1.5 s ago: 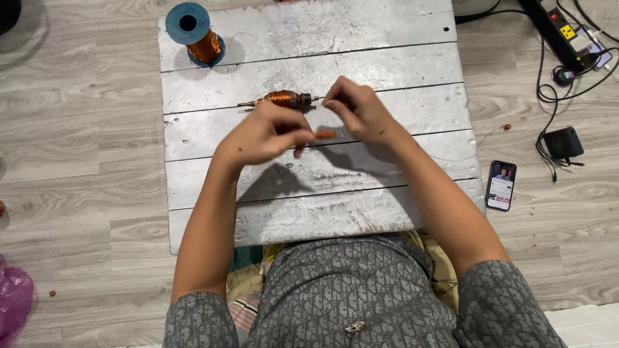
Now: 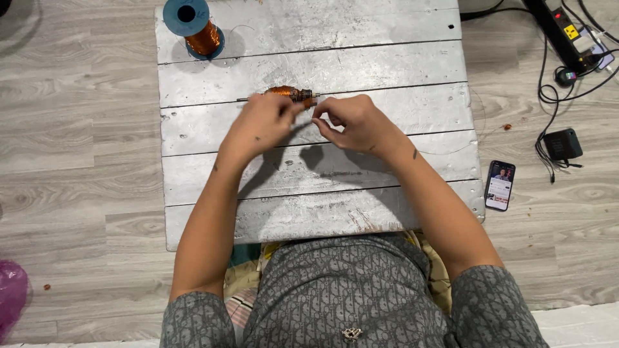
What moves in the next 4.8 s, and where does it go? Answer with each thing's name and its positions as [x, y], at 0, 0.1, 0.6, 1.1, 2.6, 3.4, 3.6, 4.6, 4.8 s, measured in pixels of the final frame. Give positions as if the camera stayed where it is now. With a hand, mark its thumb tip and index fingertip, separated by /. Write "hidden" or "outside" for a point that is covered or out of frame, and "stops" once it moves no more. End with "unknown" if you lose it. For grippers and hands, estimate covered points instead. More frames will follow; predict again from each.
thin metal tool wound with copper wire: [303, 104] [297, 86] [299, 99] [309, 134] [295, 101] [324, 139] [319, 118] [312, 97] [312, 98]
left hand: [298, 108]/[294, 125] [288, 93]/[287, 111] [289, 104]/[289, 123] [298, 138]/[298, 148] [289, 103]/[287, 131] [316, 132]/[313, 156] [308, 120]/[307, 139] [302, 99]/[305, 108] [301, 102]/[307, 109]
right hand: [317, 117]/[314, 117] [317, 116]/[313, 114] [315, 119]/[309, 118] [322, 118]/[317, 117] [316, 116]/[313, 117] [324, 103]/[323, 104] [325, 104]/[324, 106] [321, 110]/[318, 112] [324, 109]/[321, 109]

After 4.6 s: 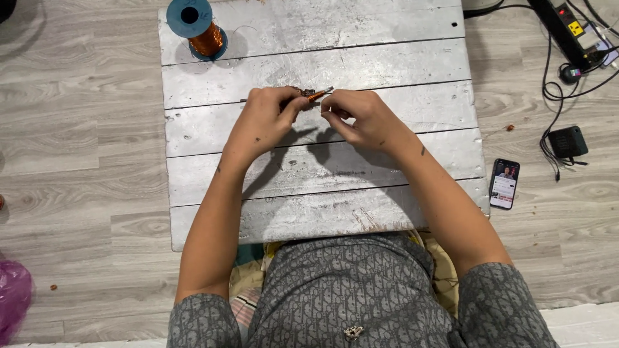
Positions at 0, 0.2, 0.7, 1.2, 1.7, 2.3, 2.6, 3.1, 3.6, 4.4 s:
thin metal tool wound with copper wire: [314, 97] [314, 98] [318, 103] [319, 113] [310, 96] [308, 94] [315, 119] [324, 130] [306, 92] [315, 155]
left hand: [305, 99]/[307, 108] [303, 102]/[310, 109] [310, 108]/[315, 113] [309, 113]/[311, 128] [299, 100]/[294, 124] [298, 98]/[304, 115] [311, 117]/[313, 131] [313, 129]/[311, 146] [297, 95]/[300, 116] [312, 151]/[313, 164]

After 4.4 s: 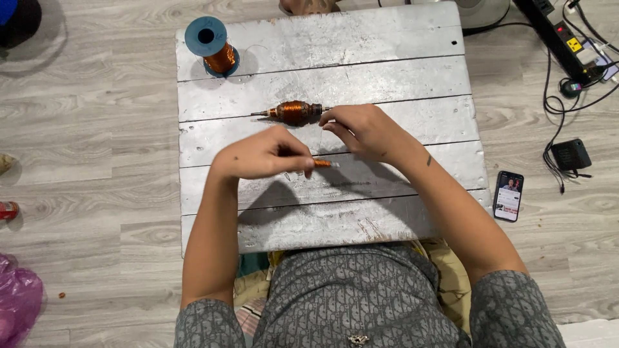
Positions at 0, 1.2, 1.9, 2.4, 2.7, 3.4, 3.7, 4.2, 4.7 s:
thin metal tool wound with copper wire: [320, 163] [331, 144] [334, 142] [321, 102] [342, 147] [336, 138] [330, 126] [325, 123] [328, 134]
left hand: [316, 159]/[318, 172] [323, 143]/[326, 155] [328, 140]/[329, 150] [317, 105]/[321, 122] [334, 146]/[335, 155] [327, 138]/[329, 152] [325, 126]/[325, 144] [318, 123]/[319, 143] [322, 133]/[323, 153]
right hand: [325, 122]/[322, 121] [331, 118]/[332, 118] [337, 119]/[335, 121] [345, 112]/[339, 114] [353, 116]/[353, 119] [345, 127]/[339, 128] [343, 127]/[340, 136] [341, 132]/[334, 140] [344, 137]/[339, 143]

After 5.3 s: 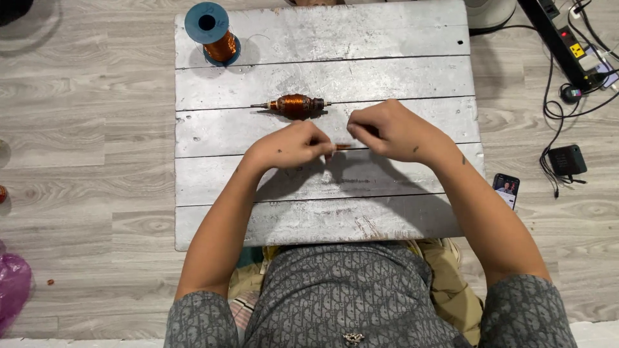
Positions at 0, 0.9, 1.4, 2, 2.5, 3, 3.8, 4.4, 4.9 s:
thin metal tool wound with copper wire: [339, 147] [445, 121] [454, 116] [339, 115] [326, 96] [310, 86] [337, 130] [332, 135] [319, 117]
loose tangled copper wire: hidden hidden hidden [410, 74] [408, 75] [406, 75] [410, 87] [417, 73] [416, 90]
left hand: [334, 145]/[332, 159] [442, 124]/[416, 144] [445, 118]/[406, 137] [328, 118]/[350, 112] [318, 106]/[332, 89] [303, 91]/[316, 83] [328, 127]/[330, 141] [323, 137]/[324, 144] [311, 117]/[315, 124]
right hand: [354, 127]/[345, 132] [463, 119]/[446, 119] unknown

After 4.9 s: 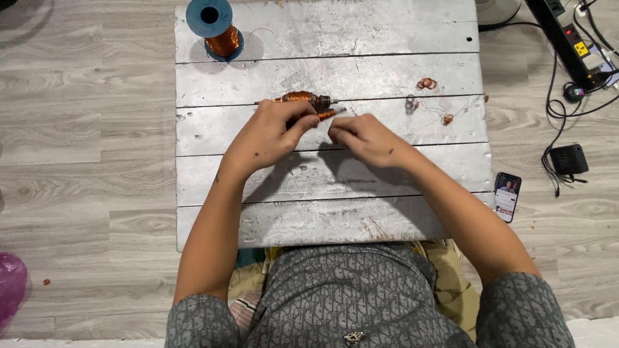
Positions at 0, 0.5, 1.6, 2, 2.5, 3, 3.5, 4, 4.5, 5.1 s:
thin metal tool wound with copper wire: [324, 116] [320, 111] [322, 106] [325, 120] [330, 139] [340, 160] [333, 154] [325, 132] [323, 108] [322, 98]
loose tangled copper wire: [424, 89] [439, 116] [416, 129] [406, 120] [405, 113] [438, 112] [439, 116] [440, 118] [441, 125] [444, 123]
left hand: [316, 116]/[319, 123] [307, 113]/[310, 124] [313, 109]/[316, 122] [315, 121]/[320, 132] [325, 140]/[325, 149] [331, 157]/[336, 166] [325, 152]/[331, 166] [320, 132]/[326, 147] [317, 117]/[320, 129] [320, 105]/[318, 123]
right hand: [336, 129]/[326, 143] [331, 152]/[341, 158] [333, 142]/[320, 136] [337, 141]/[324, 137] [341, 134]/[341, 137] [346, 128]/[338, 126] [352, 126]/[340, 125] [349, 133]/[336, 136] [347, 141]/[340, 147] [354, 145]/[345, 151]

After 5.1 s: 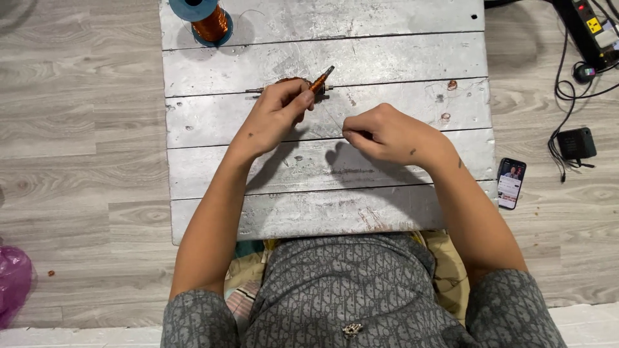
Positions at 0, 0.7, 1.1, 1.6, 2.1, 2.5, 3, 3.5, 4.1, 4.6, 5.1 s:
thin metal tool wound with copper wire: [317, 84] [265, 57] [200, 34] outside [111, 60] [194, 94] [336, 92] [333, 135] [341, 167] [336, 190] [329, 172]
loose tangled copper wire: [447, 108] [451, 77] [451, 77] [451, 77] [446, 92] [440, 106] [433, 125] [431, 116] [435, 118] [437, 118] [433, 122]
left hand: [316, 92]/[314, 111] [280, 59]/[294, 69] [206, 36]/[227, 40] [2, 16]/[36, 31] outside [207, 102]/[218, 100] [340, 107]/[342, 94] [326, 138]/[323, 141] [328, 165]/[327, 174] [323, 182]/[326, 194] [319, 175]/[323, 186]
right hand: [352, 133]/[343, 140] [361, 100]/[354, 78] [370, 93]/[366, 83] [386, 97]/[382, 84] [399, 92]/[391, 79] [389, 113]/[386, 55] [341, 109]/[343, 107] [341, 136]/[339, 135] [339, 141]/[342, 139] [332, 153]/[334, 150] [331, 154]/[330, 155]

